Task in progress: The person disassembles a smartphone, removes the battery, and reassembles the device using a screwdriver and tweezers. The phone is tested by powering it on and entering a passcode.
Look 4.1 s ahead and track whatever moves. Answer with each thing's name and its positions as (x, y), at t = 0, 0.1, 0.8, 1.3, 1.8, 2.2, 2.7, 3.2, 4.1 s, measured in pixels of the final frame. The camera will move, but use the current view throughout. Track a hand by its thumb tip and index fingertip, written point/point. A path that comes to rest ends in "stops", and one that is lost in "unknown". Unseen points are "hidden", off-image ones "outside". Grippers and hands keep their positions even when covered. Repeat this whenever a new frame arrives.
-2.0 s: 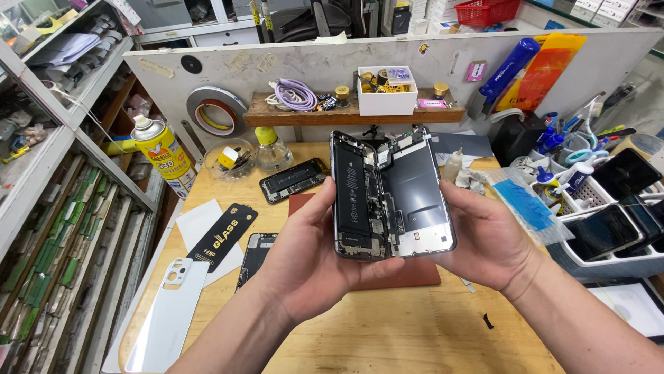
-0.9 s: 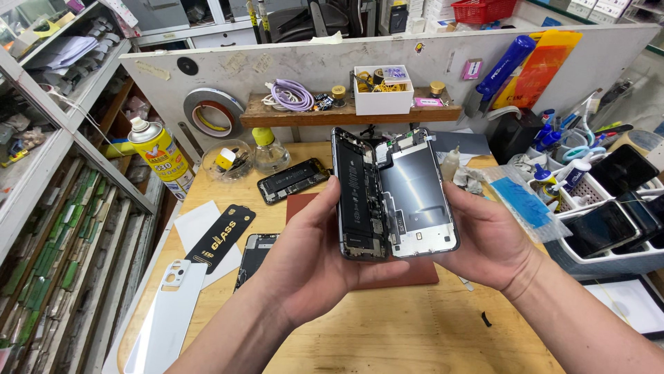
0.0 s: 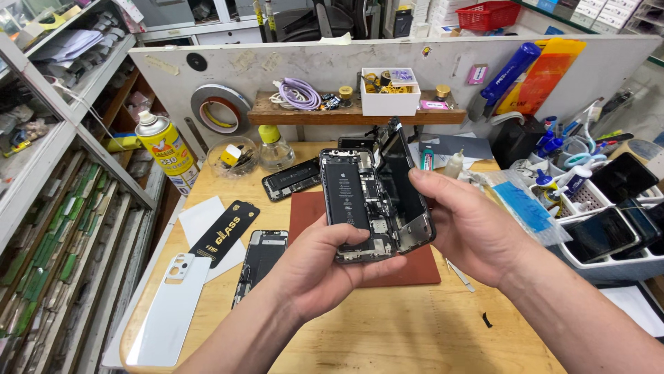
black iPhone: (371, 201) (368, 202) (368, 202) (375, 208) (378, 200) (414, 191) (390, 184) (355, 198) (347, 204)
left hand: (364, 233)/(375, 203) (361, 234)/(374, 204) (338, 193)/(382, 197) (357, 199)/(386, 197) (372, 218)/(362, 184) (362, 214)/(347, 190) (344, 195)/(362, 184) (325, 179)/(383, 184) (313, 182)/(375, 189)
right hand: (420, 172)/(393, 182) (415, 173)/(389, 181) (382, 206)/(384, 179) (370, 224)/(381, 184) (404, 199)/(368, 195) (455, 171)/(380, 183) (417, 179)/(377, 175) (365, 190)/(385, 159) (380, 187)/(371, 173)

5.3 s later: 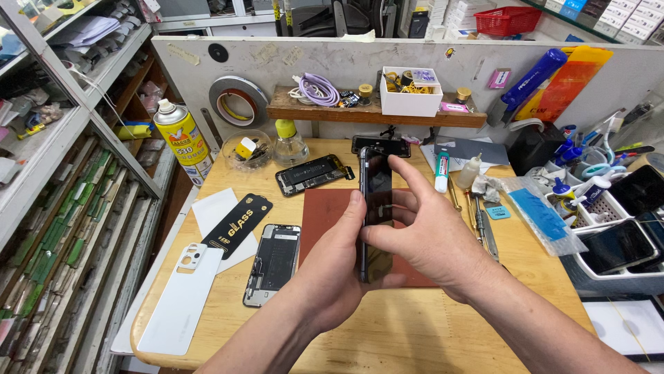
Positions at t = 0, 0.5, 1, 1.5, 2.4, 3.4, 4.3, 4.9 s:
left hand: (355, 196)/(400, 209) (353, 197)/(399, 212) (334, 190)/(383, 207) (334, 196)/(373, 197) (359, 221)/(367, 209) (361, 222)/(368, 208) (344, 208)/(374, 209) (348, 196)/(379, 201)
right hand: (362, 231)/(393, 157) (371, 233)/(393, 154) (404, 214)/(388, 162) (416, 213)/(389, 169) (413, 207)/(387, 172) (407, 218)/(385, 178) (399, 221)/(387, 184) (396, 226)/(388, 186)

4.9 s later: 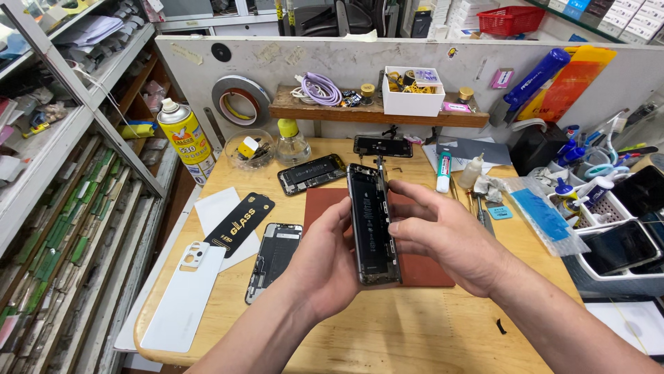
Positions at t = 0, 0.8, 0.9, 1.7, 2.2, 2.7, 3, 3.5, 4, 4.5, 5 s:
left hand: (348, 196)/(379, 202) (338, 192)/(387, 200) (334, 194)/(384, 206) (362, 196)/(394, 209) (377, 203)/(395, 198) (350, 196)/(399, 217) (344, 193)/(400, 209) (339, 195)/(398, 212) (337, 195)/(398, 215) (338, 198)/(391, 215) (335, 195)/(392, 212)
right hand: (396, 227)/(388, 186) (382, 215)/(390, 179) (380, 218)/(388, 182) (370, 234)/(389, 171) (386, 237)/(406, 157) (419, 226)/(400, 167) (421, 226)/(397, 169) (427, 223)/(400, 169) (421, 223)/(401, 167) (410, 222)/(399, 168) (378, 209)/(388, 165)

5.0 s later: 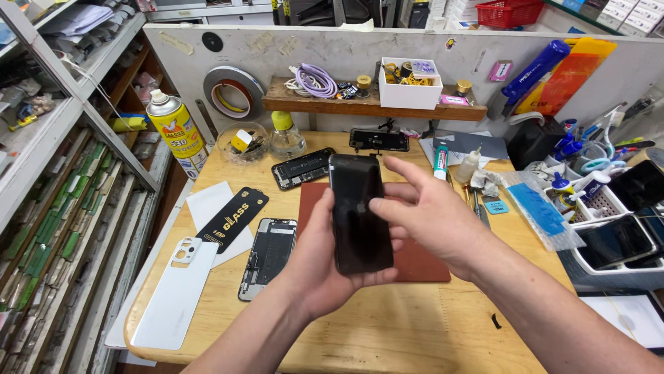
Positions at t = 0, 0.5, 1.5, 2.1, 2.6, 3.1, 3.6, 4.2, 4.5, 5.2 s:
black iPhone: (361, 213) (359, 217) (353, 204) (356, 202) (357, 203) (358, 203) (359, 203) (386, 198) (424, 195) (409, 197)
left hand: (328, 188)/(388, 206) (326, 190)/(387, 207) (317, 178)/(385, 191) (322, 178)/(385, 192) (324, 180)/(383, 191) (321, 178)/(383, 190) (321, 184)/(378, 190) (372, 183)/(371, 178) (332, 167)/(357, 185) (327, 170)/(360, 189)
right hand: (373, 202)/(384, 157) (396, 202)/(381, 178) (395, 189)/(374, 181) (394, 190)/(374, 182) (393, 194)/(372, 185) (394, 199)/(375, 190) (391, 202)/(375, 194) (401, 215)/(376, 180) (461, 196)/(401, 192) (435, 203)/(387, 191)

